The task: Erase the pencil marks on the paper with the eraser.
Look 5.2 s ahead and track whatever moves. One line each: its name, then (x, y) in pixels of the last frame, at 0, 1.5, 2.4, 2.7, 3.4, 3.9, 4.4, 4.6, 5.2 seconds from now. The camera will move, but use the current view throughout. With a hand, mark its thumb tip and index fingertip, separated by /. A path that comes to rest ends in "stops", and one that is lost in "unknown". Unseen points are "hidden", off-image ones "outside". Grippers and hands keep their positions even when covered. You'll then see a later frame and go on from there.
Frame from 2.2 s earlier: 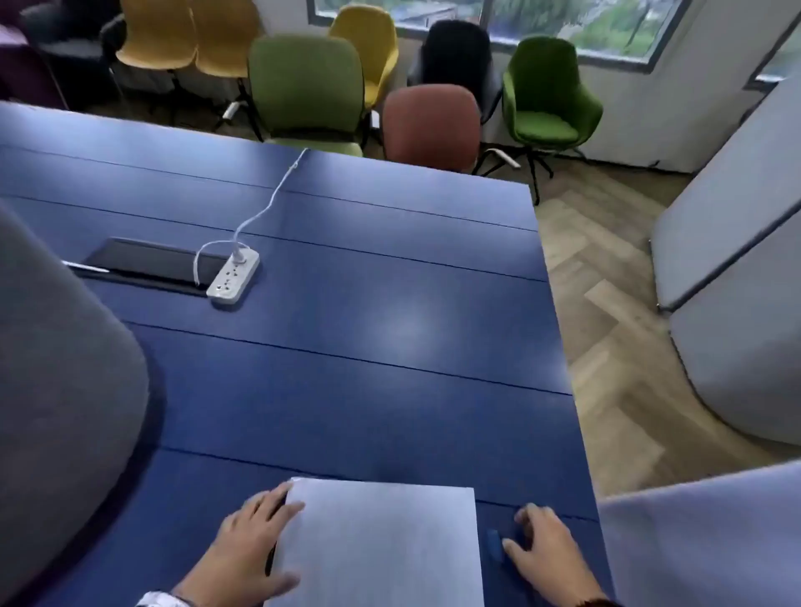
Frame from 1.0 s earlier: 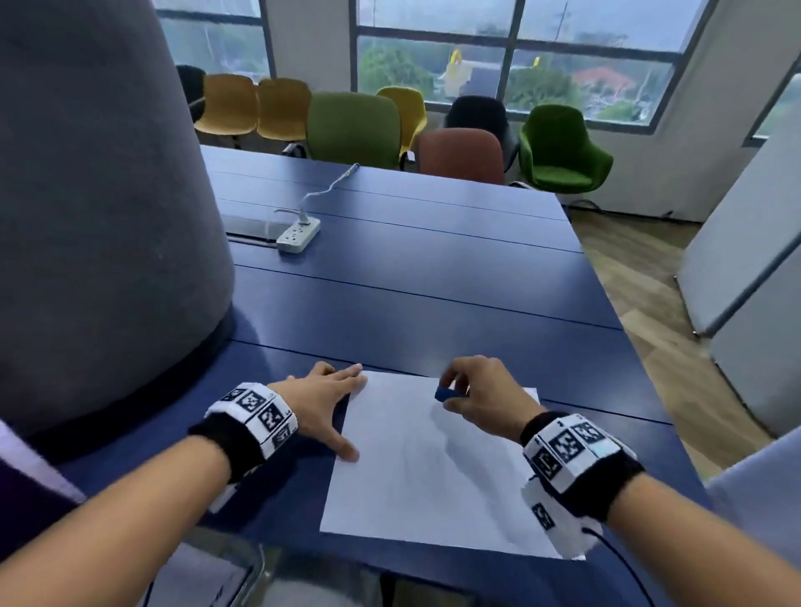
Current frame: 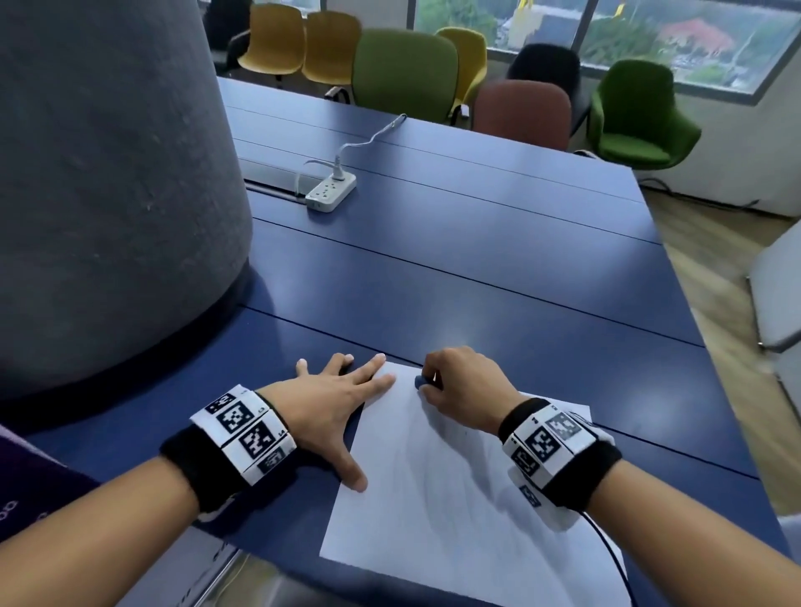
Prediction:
small blue eraser: (422, 382) (414, 449) (407, 434) (414, 437) (417, 463) (415, 462) (409, 458) (413, 439) (411, 425)
left hand: (362, 492)/(394, 375) (362, 551)/(406, 412) (361, 549)/(414, 408) (361, 549)/(410, 408) (357, 550)/(412, 411) (360, 550)/(413, 411) (358, 549)/(411, 409) (361, 548)/(406, 406) (363, 545)/(405, 405)
right hand: (420, 377)/(428, 380) (416, 452)/(429, 451) (409, 438)/(407, 435) (419, 444)/(424, 438) (422, 470)/(427, 459) (421, 476)/(425, 466) (414, 462)/(421, 455) (420, 450)/(425, 444) (415, 423)/(436, 435)

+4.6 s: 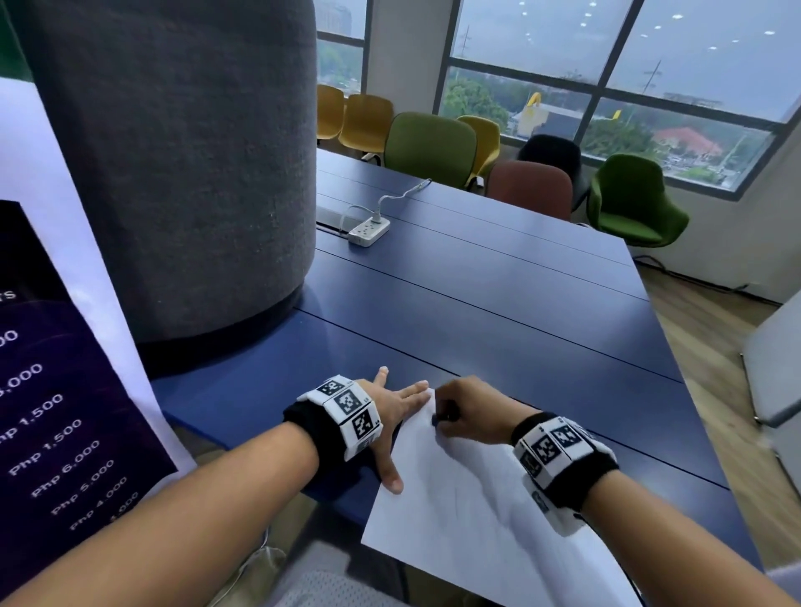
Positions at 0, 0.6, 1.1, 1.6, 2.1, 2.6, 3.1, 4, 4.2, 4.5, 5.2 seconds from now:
small blue eraser: (437, 419) (436, 407) (444, 404) (439, 417) (435, 431) (430, 446) (433, 452) (432, 448) (429, 483) (430, 486) (431, 496)
right hand: (442, 429)/(446, 425) (439, 408)/(456, 416) (442, 397)/(458, 412) (441, 391)/(455, 406) (442, 402)/(457, 416) (434, 436)/(451, 448) (434, 441)/(454, 457) (429, 441)/(448, 456) (426, 475)/(451, 488) (428, 479)/(455, 491) (426, 493)/(449, 498)

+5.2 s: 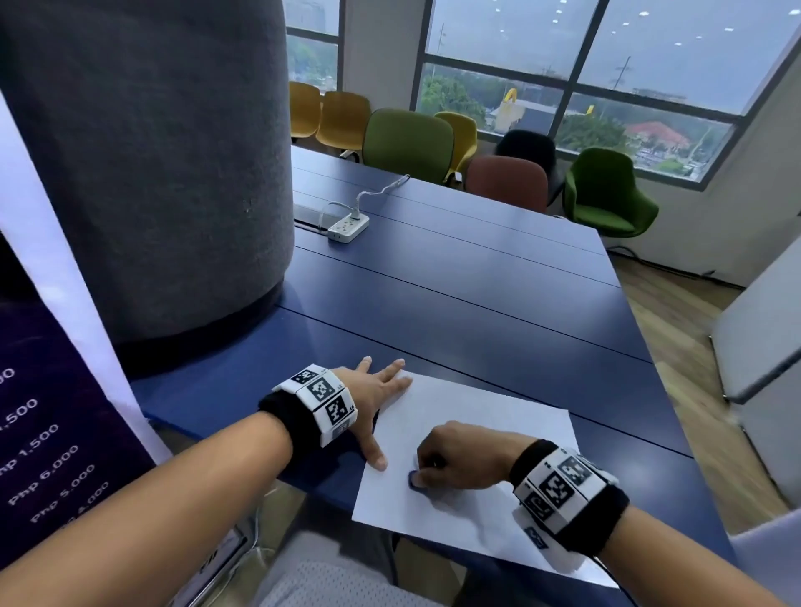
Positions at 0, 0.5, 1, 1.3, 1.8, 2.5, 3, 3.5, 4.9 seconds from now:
small blue eraser: (414, 479) (413, 475) (411, 451) (411, 452) (409, 461) (423, 396) (415, 431) (416, 467) (421, 486)
left hand: (378, 473)/(409, 378) (374, 506)/(412, 393) stops
right hand: (410, 476)/(432, 481) (408, 476)/(432, 485) (407, 450)/(435, 456) (409, 452)/(436, 459) (409, 459)/(436, 466) (421, 394)/(448, 405) (414, 429)/(441, 435) (413, 459)/(445, 465) (423, 483)/(442, 491)

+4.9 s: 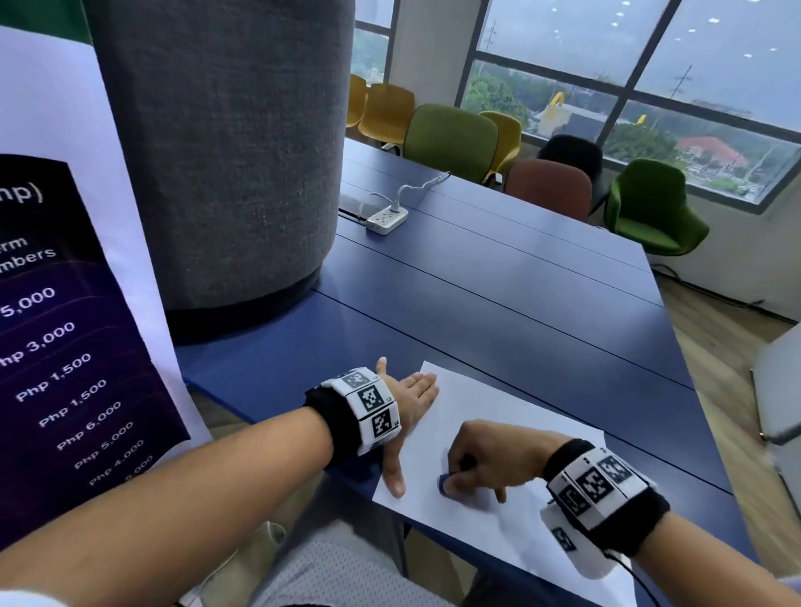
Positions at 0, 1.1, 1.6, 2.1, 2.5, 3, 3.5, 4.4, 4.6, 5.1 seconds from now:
small blue eraser: (444, 484) (460, 404) (471, 394) (459, 400) (457, 404) (455, 401) (454, 408) (462, 413) (475, 395) (466, 410)
left hand: (397, 492)/(433, 379) (394, 493)/(439, 381) (415, 465)/(440, 379) (403, 474)/(439, 374) (404, 475)/(438, 374) (402, 475)/(439, 376) (403, 476)/(440, 375) (400, 475)/(452, 384) stops
right hand: (447, 482)/(466, 492) (459, 400)/(474, 409) (469, 393)/(484, 397) (459, 400)/(469, 400) (456, 403)/(471, 402) (453, 404)/(464, 403) (454, 410)/(469, 406) (462, 419)/(479, 415) (473, 399)/(489, 399) (469, 409)/(484, 407)

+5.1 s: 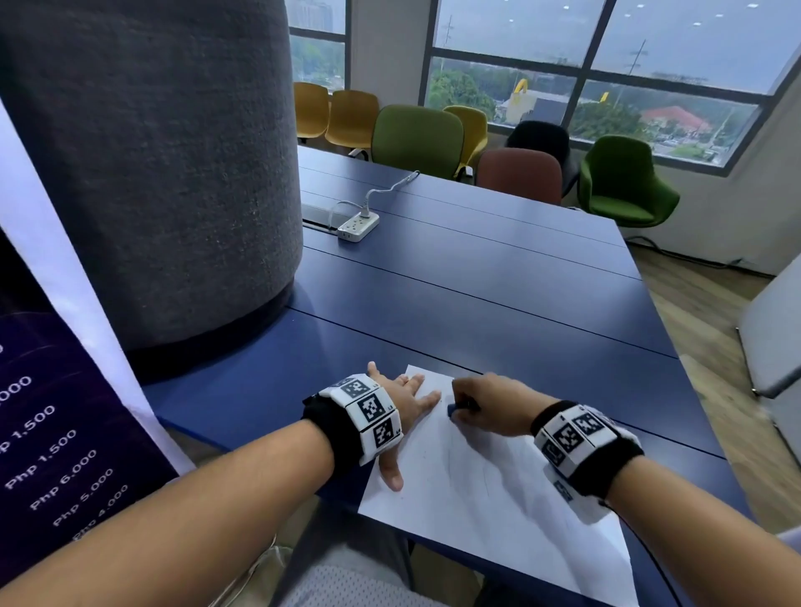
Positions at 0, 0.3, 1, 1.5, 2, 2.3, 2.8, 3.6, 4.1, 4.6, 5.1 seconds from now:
small blue eraser: (452, 411) (450, 428) (447, 454) (451, 496) (449, 442) (444, 444) (445, 472) (449, 499) (447, 463) (445, 460) (457, 399)
right hand: (455, 410)/(469, 406) (451, 430)/(462, 426) (446, 459)/(459, 453) (453, 498)/(465, 489) (447, 440)/(468, 448) (441, 442)/(466, 450) (444, 469)/(460, 470) (448, 502)/(460, 488) (446, 471)/(459, 464) (446, 463)/(460, 459) (454, 401)/(474, 410)

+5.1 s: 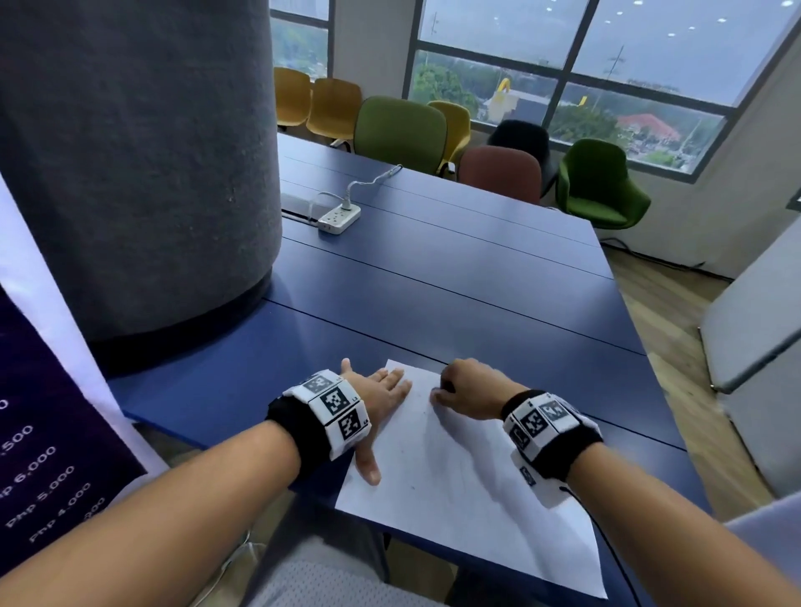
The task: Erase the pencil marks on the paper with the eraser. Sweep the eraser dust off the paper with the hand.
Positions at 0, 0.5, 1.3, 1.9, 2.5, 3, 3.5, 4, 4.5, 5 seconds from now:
small blue eraser: (436, 393) (429, 388) (428, 415) (428, 415) (429, 464) (428, 479) (426, 453) (426, 465) (498, 506) (510, 516)
left hand: (369, 481)/(405, 373) (369, 482)/(405, 375) (368, 480)/(414, 380) (367, 480)/(418, 382) (368, 480)/(418, 382) (369, 482)/(421, 385) (369, 482)/(421, 385) (368, 482)/(421, 385) (374, 480)/(405, 385) (503, 563)/(491, 471)
right hand: (432, 395)/(451, 404) (428, 385)/(439, 391) (429, 411)/(442, 417) (427, 412)/(440, 418) (425, 462)/(451, 466) (427, 476)/(444, 476) (424, 457)/(439, 457) (426, 470)/(448, 467) (485, 525)/(498, 515) (505, 518)/(499, 504)

